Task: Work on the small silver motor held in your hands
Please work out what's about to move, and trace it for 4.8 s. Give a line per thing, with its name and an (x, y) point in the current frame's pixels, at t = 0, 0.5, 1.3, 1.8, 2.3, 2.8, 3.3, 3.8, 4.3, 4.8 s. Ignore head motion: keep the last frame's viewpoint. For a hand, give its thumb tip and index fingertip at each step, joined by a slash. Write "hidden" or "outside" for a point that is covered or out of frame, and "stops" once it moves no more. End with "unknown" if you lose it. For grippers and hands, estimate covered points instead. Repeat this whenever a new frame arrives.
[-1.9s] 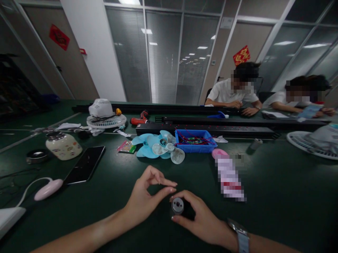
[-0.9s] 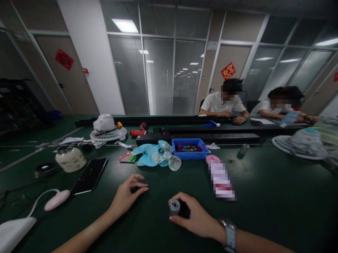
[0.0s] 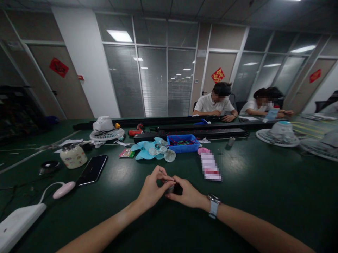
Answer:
left hand: (173, 181)/(167, 176) (171, 182)/(165, 176) (172, 185)/(167, 176) (171, 184)/(167, 177) (172, 183)/(163, 176) (171, 183)/(166, 179) (160, 166)/(150, 162) (148, 173)/(144, 165) (161, 175)/(155, 168) (170, 182)/(167, 178)

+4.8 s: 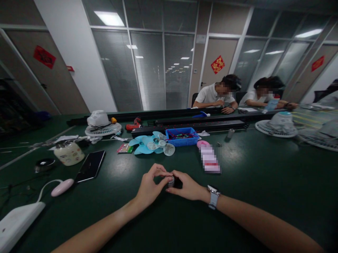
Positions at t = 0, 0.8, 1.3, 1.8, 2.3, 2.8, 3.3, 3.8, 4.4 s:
left hand: (171, 177)/(167, 173) (172, 179)/(166, 172) (172, 179)/(167, 171) (172, 180)/(166, 170) (172, 179)/(168, 172) (172, 178)/(164, 172) (172, 179)/(164, 171) (162, 164)/(151, 156) (151, 173)/(148, 160)

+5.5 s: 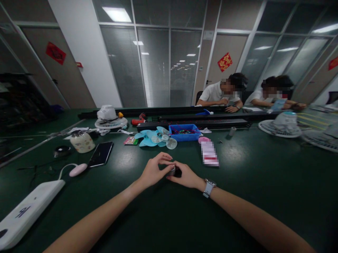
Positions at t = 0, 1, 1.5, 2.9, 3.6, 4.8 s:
left hand: (173, 166)/(173, 160) (173, 168)/(174, 164) (174, 167)/(169, 159) (164, 157)/(158, 149) (174, 167)/(170, 156) (175, 168)/(168, 159)

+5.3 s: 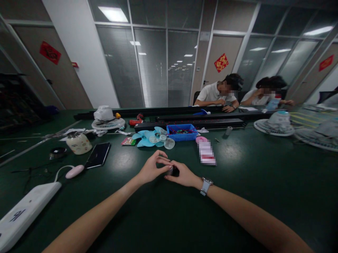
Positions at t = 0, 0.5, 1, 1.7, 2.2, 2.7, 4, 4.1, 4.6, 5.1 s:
left hand: (171, 167)/(167, 158) (171, 164)/(166, 160) (159, 154)/(154, 154) (151, 157)/(145, 153) (169, 161)/(163, 156) (171, 165)/(168, 162) (171, 167)/(165, 159) stops

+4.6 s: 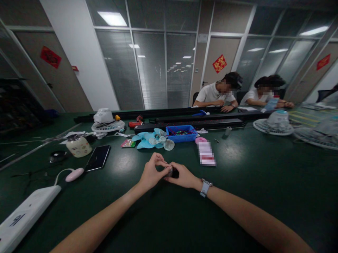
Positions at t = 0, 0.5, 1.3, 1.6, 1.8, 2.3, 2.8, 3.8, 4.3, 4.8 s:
left hand: (171, 168)/(164, 161) (170, 166)/(163, 162) (152, 159)/(144, 154) (150, 158)/(144, 154) (158, 156)/(152, 152) (170, 166)/(163, 160) (171, 168)/(167, 158) (171, 168)/(167, 157) (171, 168)/(167, 159) (172, 167)/(164, 159)

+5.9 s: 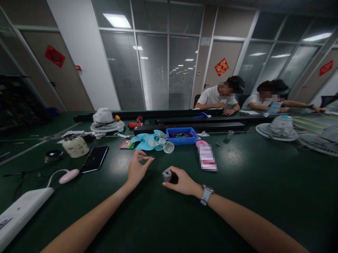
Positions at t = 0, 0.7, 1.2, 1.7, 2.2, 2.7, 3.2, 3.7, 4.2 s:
left hand: (153, 158)/(145, 155) (147, 162)/(144, 157) (170, 172)/(166, 165) (168, 171)/(164, 166) (170, 172)/(166, 166) (170, 173)/(164, 167) (170, 173)/(166, 163) (171, 172)/(163, 165) (170, 173)/(164, 165)

